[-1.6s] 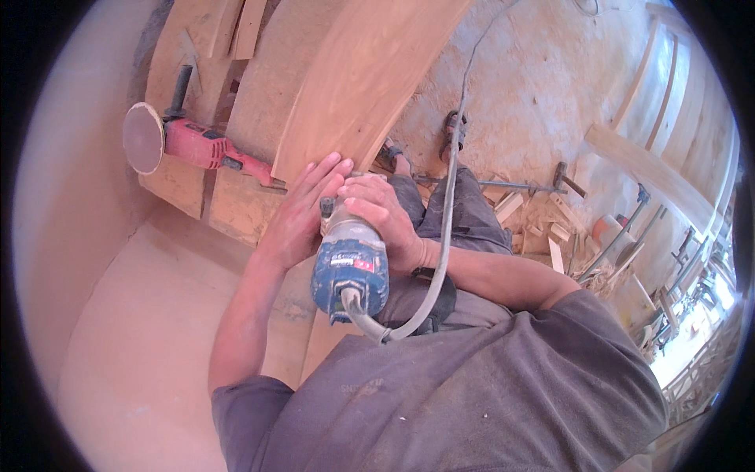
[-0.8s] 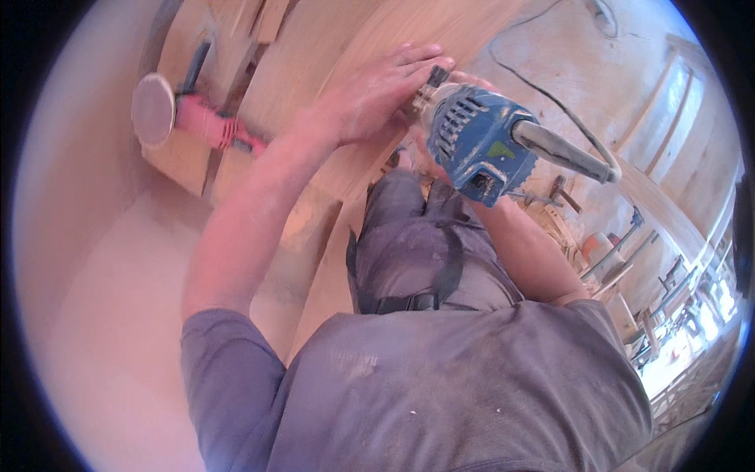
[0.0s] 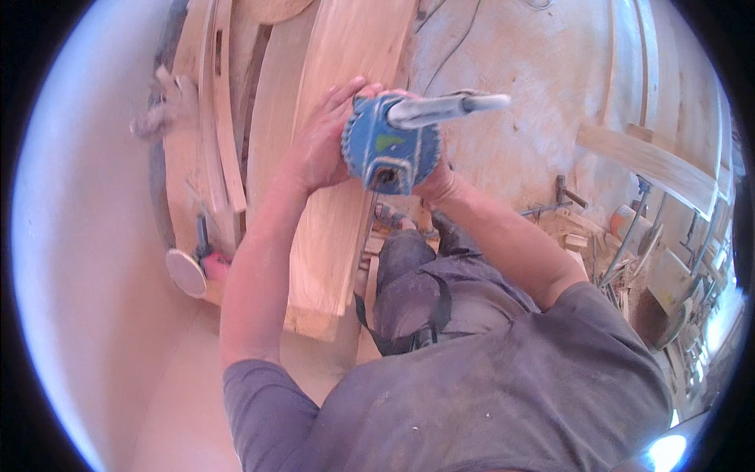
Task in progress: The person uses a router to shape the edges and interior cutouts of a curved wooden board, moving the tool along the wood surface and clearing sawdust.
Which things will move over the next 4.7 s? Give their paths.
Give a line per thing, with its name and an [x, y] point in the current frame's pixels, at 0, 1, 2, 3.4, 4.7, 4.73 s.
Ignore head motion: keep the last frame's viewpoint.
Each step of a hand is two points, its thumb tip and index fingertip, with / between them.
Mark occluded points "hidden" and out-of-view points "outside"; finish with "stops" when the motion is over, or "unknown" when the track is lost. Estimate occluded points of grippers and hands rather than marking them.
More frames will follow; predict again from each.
blue corded trim router: [390, 143] [426, 10] outside hidden hidden hidden
left hand: [370, 149]/[384, 95] [396, 18]/outside outside unknown
right hand: [365, 164]/[385, 104] [399, 18]/outside outside unknown

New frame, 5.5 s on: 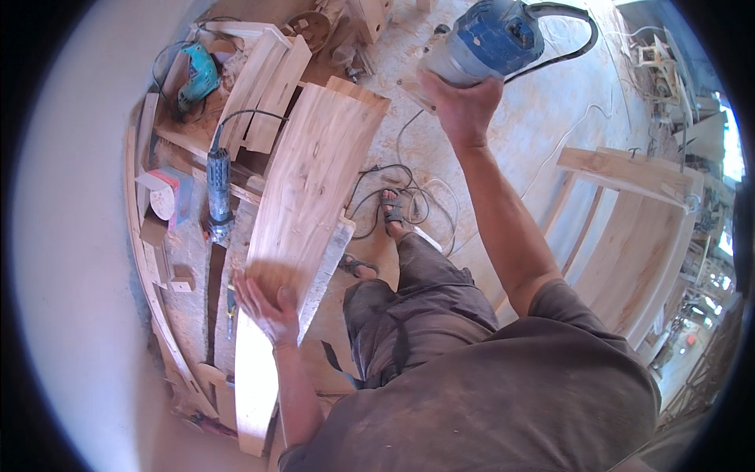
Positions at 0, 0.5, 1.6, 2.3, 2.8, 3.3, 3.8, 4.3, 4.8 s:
blue corded trim router: [484, 45] [314, 27] [250, 128] [436, 22] [489, 198] [300, 82] [281, 85] [307, 26] [294, 58]
left hand: [281, 287]/[248, 274] [272, 299]/[244, 290] [273, 298]/[240, 290] [269, 298]/[242, 290] [275, 304]/[255, 293] [250, 353]/[237, 353] [252, 357]/[238, 356] [254, 359]/[239, 358] unknown
right hand: [424, 68]/[455, 52] [289, 80]/[305, 35] [263, 157]/[256, 105] [371, 67]/[391, 41] [433, 216]/[457, 190] [267, 134]/[282, 86] [267, 131]/[273, 80] [285, 76]/[293, 44] [278, 113]/[279, 80]

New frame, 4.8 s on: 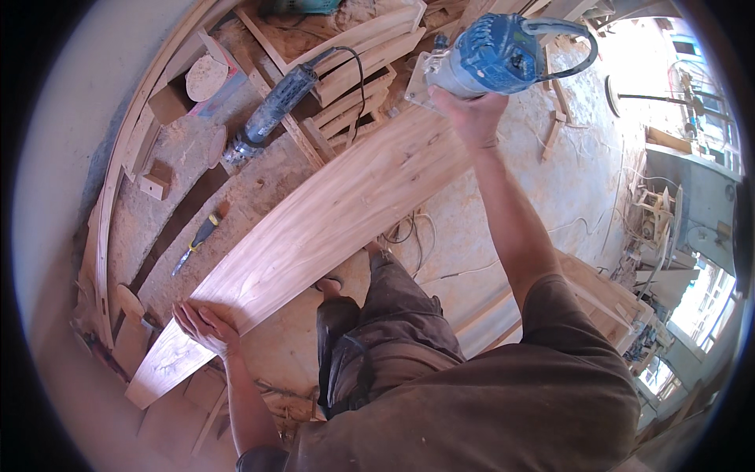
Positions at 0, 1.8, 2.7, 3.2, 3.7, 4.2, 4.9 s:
blue corded trim router: [486, 59] [461, 187] [389, 128] [292, 204] [201, 279] [170, 316] [407, 105]
right hand: [430, 85]/[455, 62] [391, 210]/[417, 183] [348, 167]/[325, 150] [292, 241]/[265, 223] [206, 311]/[176, 274] [188, 334]/[151, 293] [361, 153]/[369, 121]

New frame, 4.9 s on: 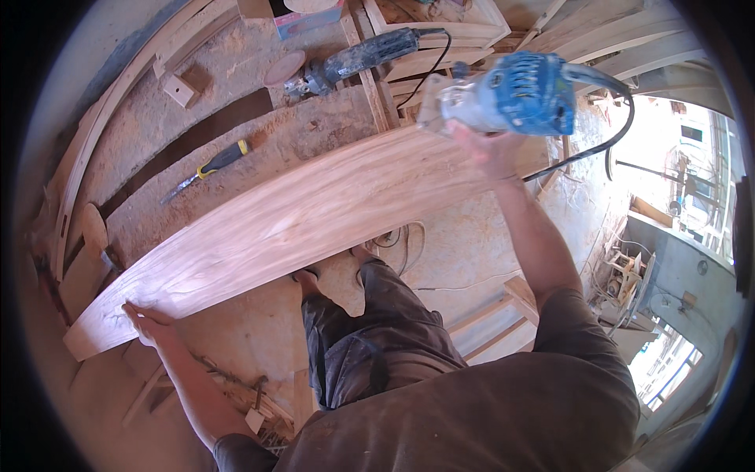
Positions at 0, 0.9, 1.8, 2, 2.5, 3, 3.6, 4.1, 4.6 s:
blue corded trim router: [510, 98] [348, 131] [142, 208] [132, 215] [102, 244] [88, 274] [86, 295] [79, 299] [70, 309]
left hand: [129, 310]/[123, 308] [132, 313]/[136, 310] [114, 317]/[118, 310] [120, 311]/[124, 306] [119, 307]/[125, 308] [126, 313]/[135, 318] [97, 343]/[105, 343] [98, 343]/[104, 344] [86, 351]/[91, 349]
right hand: [448, 125]/[473, 98] [299, 182]/[298, 152] [154, 239]/[140, 213] [145, 246]/[134, 220] [117, 269]/[106, 256] [103, 292]/[97, 288] [101, 304]/[86, 309] [93, 311]/[84, 314] [84, 323]/[76, 319]

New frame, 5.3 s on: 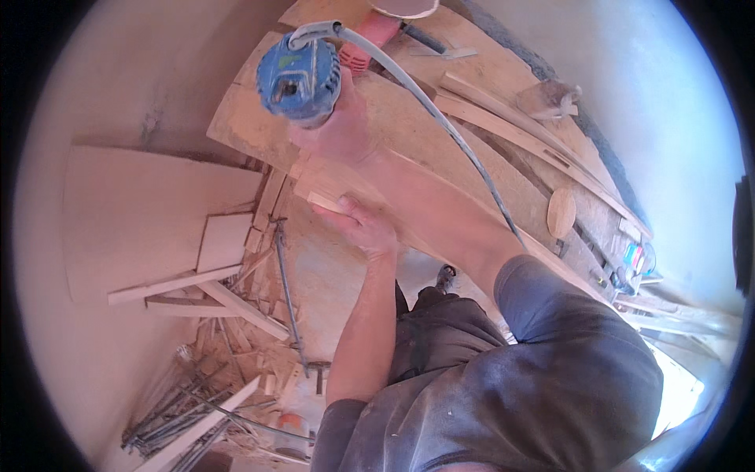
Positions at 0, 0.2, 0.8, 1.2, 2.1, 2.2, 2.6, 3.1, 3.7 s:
blue corded trim router: [300, 83] [417, 96] [530, 376] [523, 403] [553, 370] [555, 370] [566, 374] [560, 378] [540, 401]
left hand: [341, 194]/[314, 192] [337, 193]/[308, 192] [410, 208]/[399, 186] [550, 405]/[551, 397] [572, 377]/[576, 364] [571, 378]/[576, 367] [577, 383]/[580, 372] [586, 388]/[590, 371] [564, 319]/[589, 299]
right hand: [296, 109]/[315, 66] [377, 132]/[404, 95] [514, 371]/[527, 368] [506, 386]/[520, 390] [536, 354]/[548, 363] [538, 355]/[549, 362] [552, 366]/[562, 366] [554, 374]/[559, 372] [539, 394]/[540, 397]

